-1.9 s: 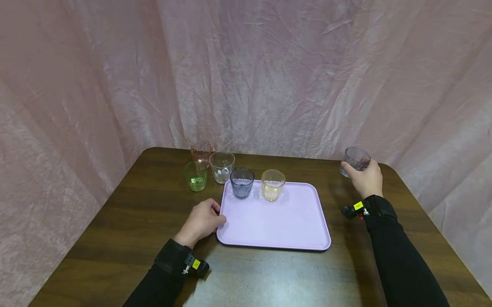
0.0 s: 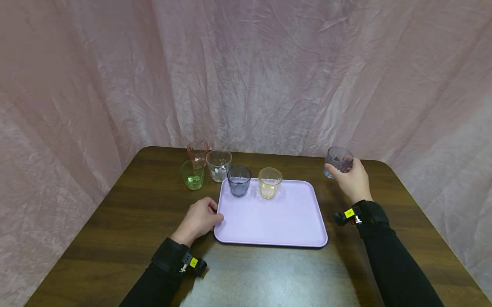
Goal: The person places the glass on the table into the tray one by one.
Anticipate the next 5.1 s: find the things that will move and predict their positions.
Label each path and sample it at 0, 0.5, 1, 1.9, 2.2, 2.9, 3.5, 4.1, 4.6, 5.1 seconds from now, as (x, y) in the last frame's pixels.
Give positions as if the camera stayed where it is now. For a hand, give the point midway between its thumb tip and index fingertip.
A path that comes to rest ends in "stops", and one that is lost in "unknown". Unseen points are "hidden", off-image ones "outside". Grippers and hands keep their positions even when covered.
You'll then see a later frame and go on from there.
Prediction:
blue glass: (337, 162) (333, 165) (326, 167) (312, 176) (307, 178) (301, 183) stops
right hand: (334, 162) (329, 165) (323, 166) (307, 176) (302, 179) (297, 183) (296, 185) (298, 184) (306, 189) (314, 201)

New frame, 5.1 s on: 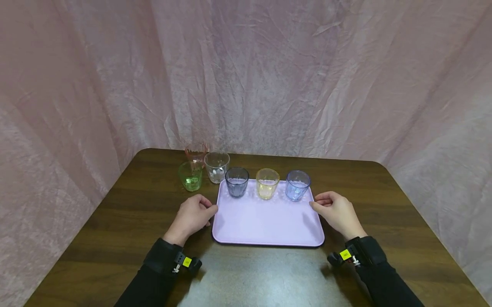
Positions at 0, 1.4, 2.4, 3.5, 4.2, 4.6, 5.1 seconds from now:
green glass: (191, 177) (191, 177) (190, 176) (188, 173) (189, 171) (191, 169) (195, 167)
left hand: (211, 206) (188, 171) (190, 173) (188, 170) (191, 166) (192, 164) (197, 163)
right hand: (311, 201) (316, 220) stops

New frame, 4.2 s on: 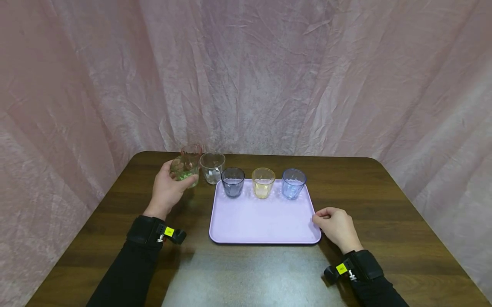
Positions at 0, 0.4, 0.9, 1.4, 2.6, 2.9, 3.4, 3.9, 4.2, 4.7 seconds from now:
green glass: (184, 172) (187, 170) (190, 168) (198, 168) (229, 170) (237, 172) (248, 176) (258, 181) (265, 184) (275, 192)
left hand: (186, 168) (187, 165) (192, 164) (200, 163) (229, 168) (237, 170) (248, 175) (258, 180) (264, 184) (275, 191)

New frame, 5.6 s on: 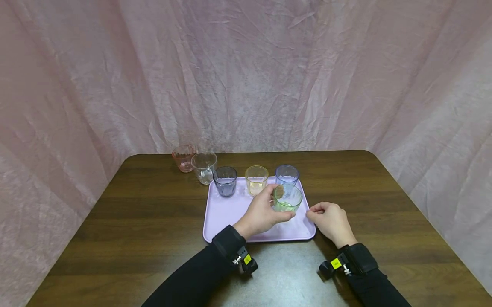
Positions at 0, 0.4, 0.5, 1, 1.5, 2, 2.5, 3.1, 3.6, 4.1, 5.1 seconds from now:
green glass: (287, 201) (291, 205) (291, 206) (293, 208) stops
left hand: (285, 200) (290, 204) (290, 205) (292, 207) (291, 207) (288, 203) (279, 193) (262, 177) (245, 164) (230, 157) (202, 150)

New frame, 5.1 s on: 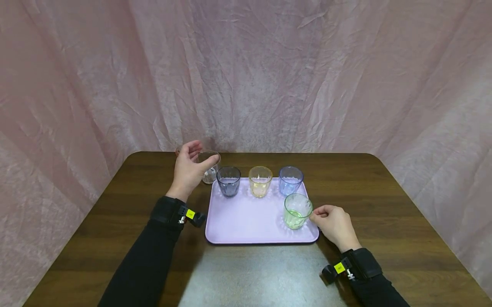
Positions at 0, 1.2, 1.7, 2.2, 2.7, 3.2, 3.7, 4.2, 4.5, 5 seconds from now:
clear glass: (209, 168) (209, 168) (209, 168) (208, 168) (208, 167) (206, 167) (204, 166) (201, 163) (200, 161) (200, 156)
left hand: (206, 149) (204, 159) (206, 162) (206, 166) (206, 166) (205, 166) (203, 164) (201, 161) (200, 158) (200, 153)

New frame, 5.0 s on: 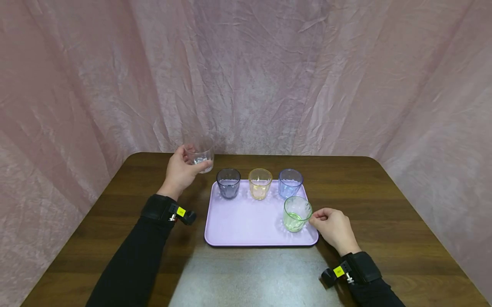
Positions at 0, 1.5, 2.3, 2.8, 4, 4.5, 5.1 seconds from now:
clear glass: (201, 157) (222, 159) (233, 167) (243, 175) (259, 199) (262, 207) (263, 209)
left hand: (200, 154) (221, 158) (233, 167) (242, 175) (257, 200) (259, 208) (261, 211)

